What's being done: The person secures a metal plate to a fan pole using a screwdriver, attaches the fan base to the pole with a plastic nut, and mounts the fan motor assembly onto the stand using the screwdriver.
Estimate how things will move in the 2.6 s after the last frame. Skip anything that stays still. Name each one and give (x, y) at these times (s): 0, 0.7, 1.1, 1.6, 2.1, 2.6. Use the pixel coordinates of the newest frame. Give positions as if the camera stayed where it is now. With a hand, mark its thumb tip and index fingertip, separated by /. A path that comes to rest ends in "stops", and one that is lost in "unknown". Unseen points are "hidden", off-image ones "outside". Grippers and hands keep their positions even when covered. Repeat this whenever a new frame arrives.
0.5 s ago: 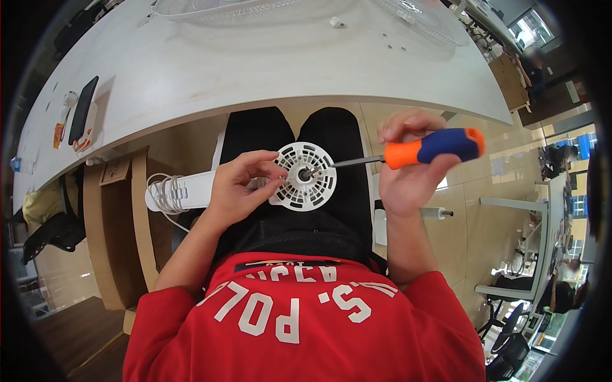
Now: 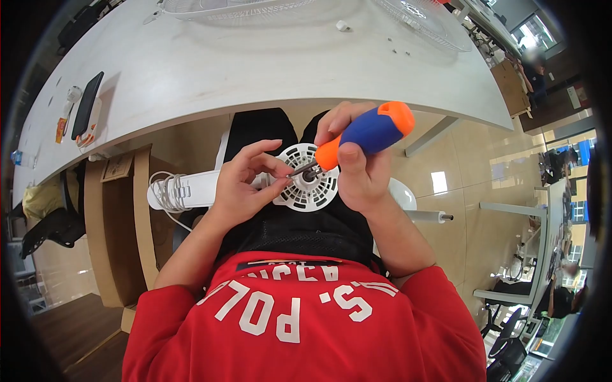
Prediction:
orange and blue screwdriver: (352, 140) (347, 138) (346, 140) (325, 143) (311, 144) (309, 144)
left hand: (285, 181)/(278, 140) (285, 182)/(278, 137) (285, 181)/(277, 136) (285, 181)/(281, 141) (284, 186)/(284, 145) (282, 204)/(280, 147)
right hand: (333, 151)/(334, 132) (320, 150)/(328, 133) (320, 149)/(330, 134) (282, 164)/(303, 141) (272, 166)/(289, 140) (271, 165)/(291, 142)

